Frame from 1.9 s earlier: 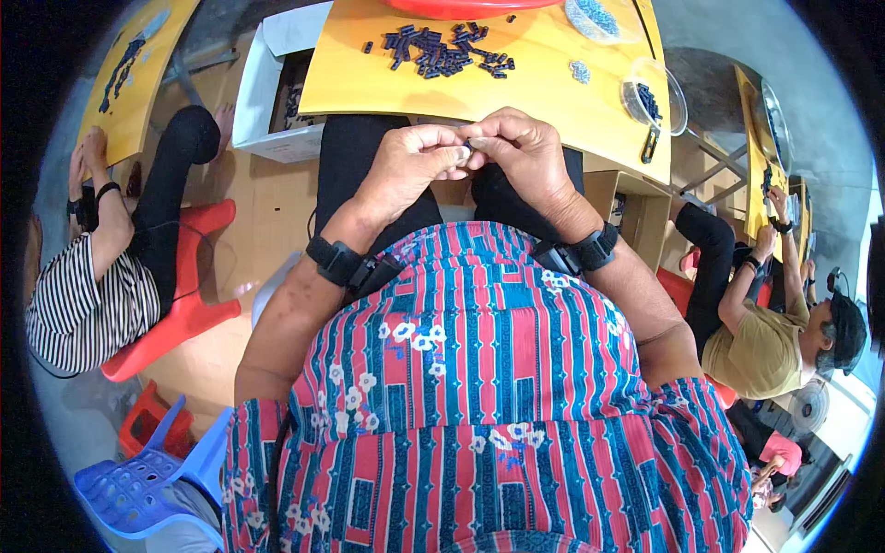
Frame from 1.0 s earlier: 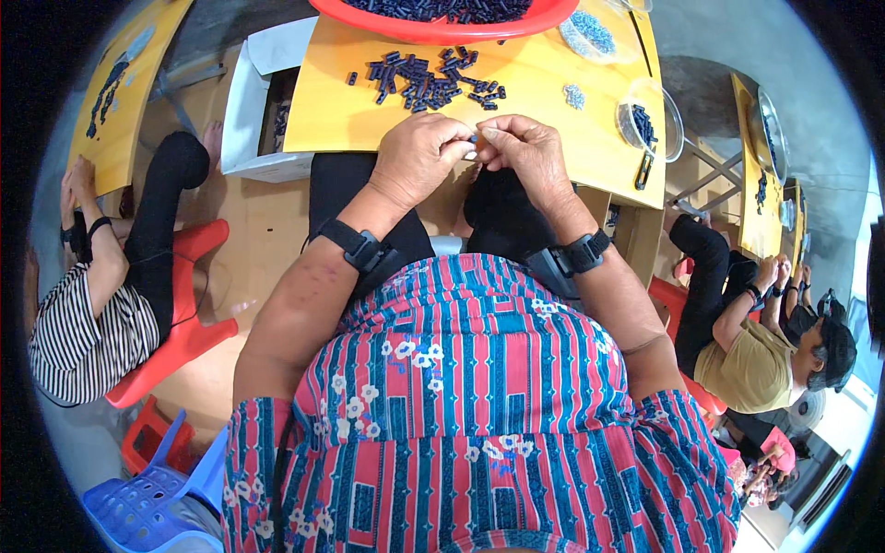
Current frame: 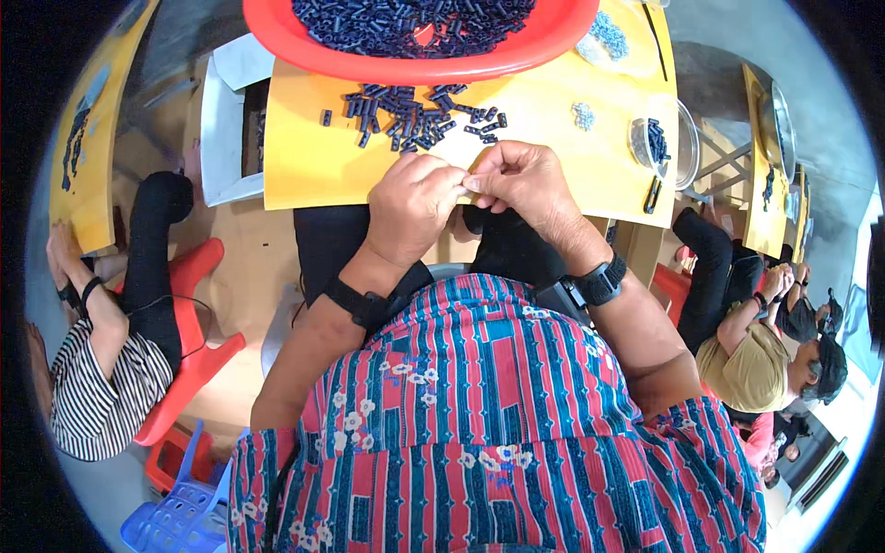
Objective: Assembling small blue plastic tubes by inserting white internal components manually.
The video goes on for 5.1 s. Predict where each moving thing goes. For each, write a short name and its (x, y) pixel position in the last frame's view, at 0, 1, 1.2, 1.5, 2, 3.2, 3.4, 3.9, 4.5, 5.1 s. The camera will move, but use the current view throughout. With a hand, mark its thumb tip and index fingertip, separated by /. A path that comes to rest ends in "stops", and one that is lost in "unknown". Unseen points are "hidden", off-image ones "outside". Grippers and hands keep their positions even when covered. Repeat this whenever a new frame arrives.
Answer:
small dark blue plastic tube: hidden hidden hidden hidden hidden (508, 98) (496, 92) (493, 96) (477, 128) (459, 154)
left hand: (458, 186)/(458, 178) (453, 192)/(454, 182) (449, 182)/(448, 173) (444, 183)/(444, 190) (459, 172)/(467, 162) (430, 183)/(430, 173) (433, 185)/(433, 177) (432, 184)/(431, 175) (438, 171)/(440, 164) (453, 163)/(455, 152)
right hand: (468, 178)/(477, 180) (469, 192)/(471, 185) (468, 194)/(453, 167) (454, 195)/(451, 176) (583, 120)/(589, 112) (522, 97)/(521, 88) (511, 95)/(510, 89) (503, 96)/(504, 96) (483, 139)/(485, 130) (470, 160)/(466, 154)

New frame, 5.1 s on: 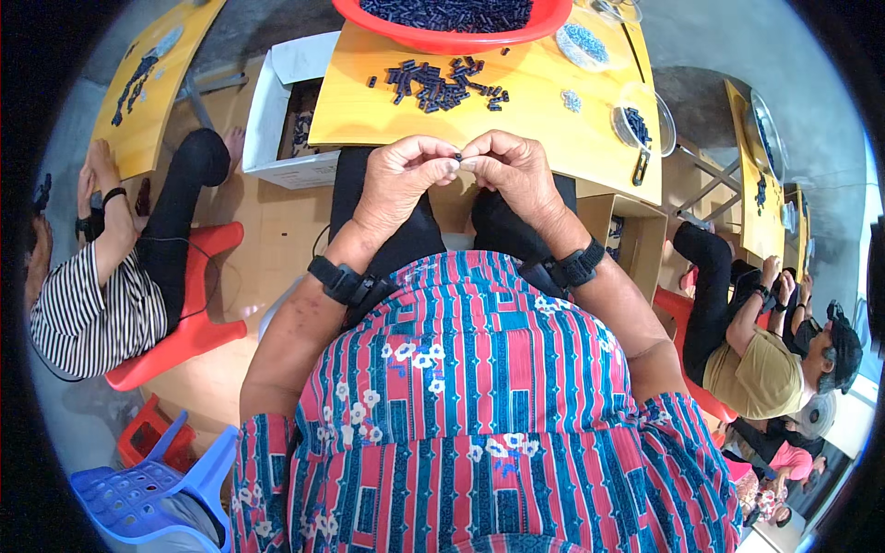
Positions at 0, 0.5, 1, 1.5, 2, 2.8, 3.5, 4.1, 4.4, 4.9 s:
small dark blue plastic tube: (456, 158) (460, 161) (458, 175) (454, 186) (441, 192) stops
left hand: (450, 164)/(453, 154) (451, 169)/(456, 163) (456, 182)/(461, 176) (448, 190)/(451, 185) (437, 200)/(438, 193) (435, 199)/(437, 191) unknown
right hand: (467, 161)/(463, 157) (470, 166)/(462, 151) (468, 175)/(462, 169) (571, 134)/(574, 125) (580, 135)/(580, 131) (579, 134)/(576, 131) (584, 137)/(583, 131) (584, 139)/(578, 138) stops

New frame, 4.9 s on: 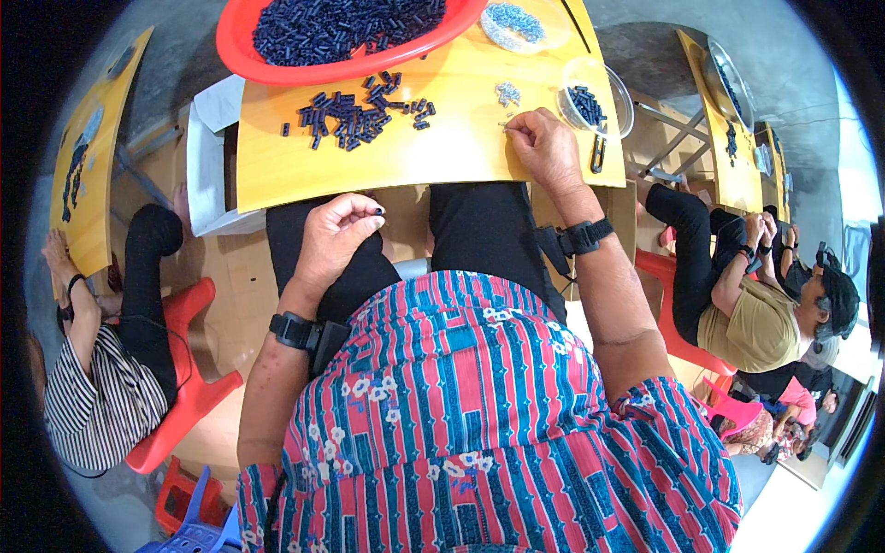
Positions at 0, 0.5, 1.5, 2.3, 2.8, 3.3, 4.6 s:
tiny silver metal spring: (505, 130) hidden hidden hidden (389, 180) (380, 195) (377, 202)
right hand: (518, 130)/(517, 125) (508, 140)/(509, 136) (501, 141)/(497, 140) (492, 147)/(489, 148) (399, 182)/(389, 175) (383, 194)/(372, 191) (378, 198)/(372, 199)

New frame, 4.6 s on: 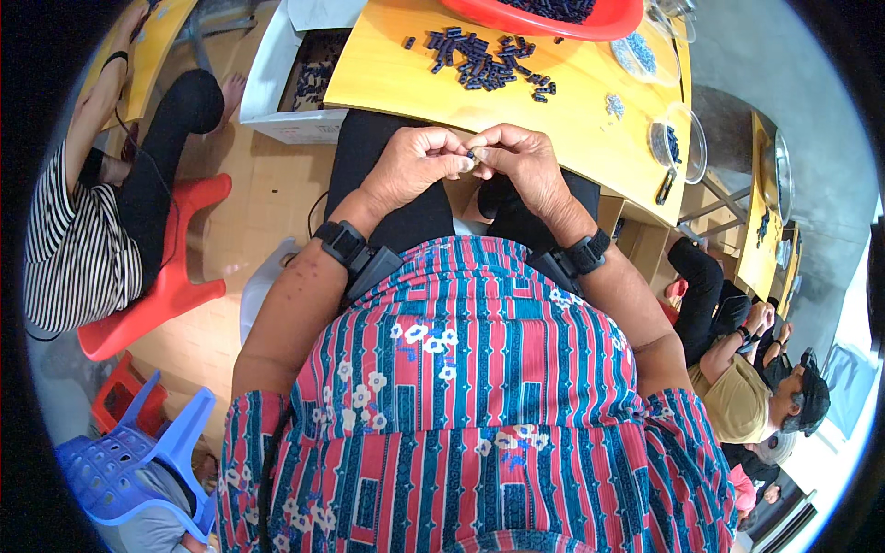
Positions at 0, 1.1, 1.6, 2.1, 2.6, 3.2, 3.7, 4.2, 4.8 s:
small dark blue plastic tube: (470, 155) (465, 155) (465, 150) (463, 149) (461, 152) (442, 138) (426, 127) (332, 135) (284, 156)
left hand: (465, 163)/(466, 160) (464, 160)/(465, 158) (462, 157)/(462, 158) (461, 159)/(462, 153) (459, 159)/(464, 151) (459, 156)/(462, 155) (423, 133)/(431, 131) (327, 135)/(341, 135) (279, 152)/(279, 163)
right hand: (478, 150)/(471, 148) (483, 160)/(468, 144) (487, 147)/(468, 137) (480, 156)/(467, 140) (470, 157)/(457, 142) (468, 151)/(458, 145) (530, 134)/(520, 124) (564, 153)/(553, 140) (568, 173)/(559, 161)

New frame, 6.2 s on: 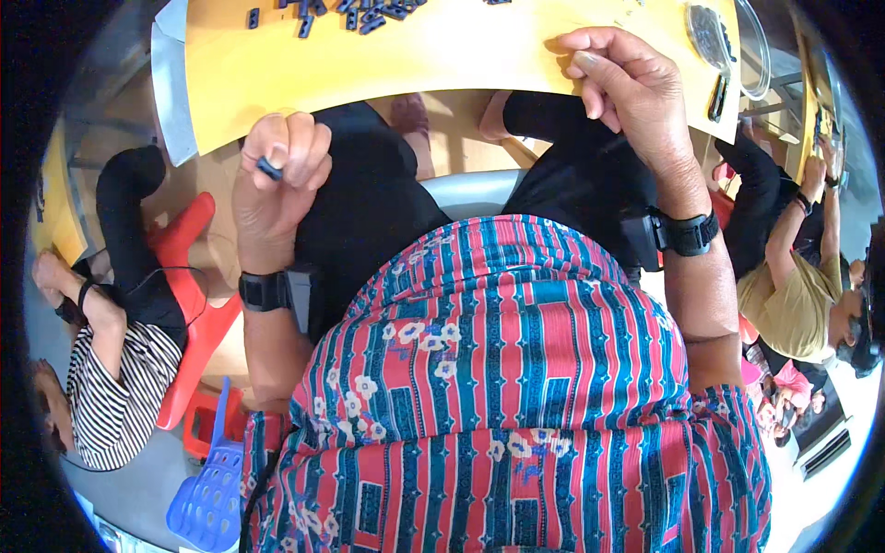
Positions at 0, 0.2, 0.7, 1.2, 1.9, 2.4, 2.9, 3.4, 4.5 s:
small dark blue plastic tube: (270, 169) (279, 200) (285, 215) (316, 153) (337, 143) (298, 143) (272, 152) (270, 139) (251, 167)
left hand: (244, 181)/(262, 168) (258, 208)/(278, 196) (276, 222)/(288, 214) (305, 165)/(322, 154) (328, 148)/(340, 144) (285, 151)/(302, 145) (257, 160)/(277, 151) (257, 148)/(277, 137) (236, 174)/(258, 165)
right hand: (581, 58)/(562, 42) (556, 64)/(536, 49) (517, 84)/(495, 72) (563, 49)/(544, 32) (578, 41)/(556, 28) (565, 32)/(543, 18) (555, 31)/(534, 16) (548, 23)/(526, 9) (531, 44)/(510, 28)

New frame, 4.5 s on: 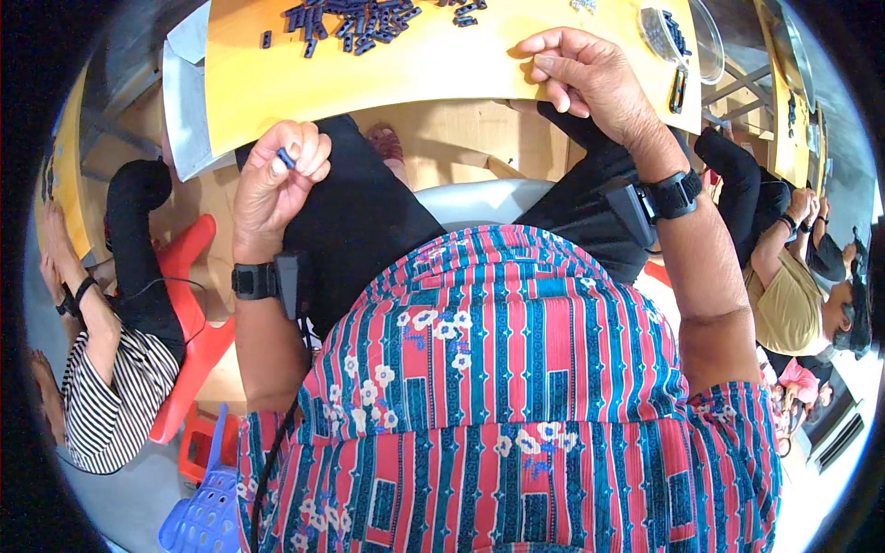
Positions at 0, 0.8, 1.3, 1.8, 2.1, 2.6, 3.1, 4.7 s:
small dark blue plastic tube: (286, 159) (330, 188) (325, 135) (345, 116) (366, 115) hidden hidden hidden
left hand: (273, 161)/(291, 159) (331, 199)/(325, 190) (325, 141)/(317, 136) (344, 122)/(338, 115) (365, 123)/(357, 115) (343, 167)/(339, 162) (282, 232)/(271, 224) (255, 306)/(241, 277)
right hand: (539, 66)/(521, 53) (600, 151)/(595, 151) (619, 156)/(615, 160) (599, 167)/(593, 165) (594, 166)/(590, 164) (565, 138)/(563, 141) (530, 126)/(522, 114) (493, 55)/(489, 44)

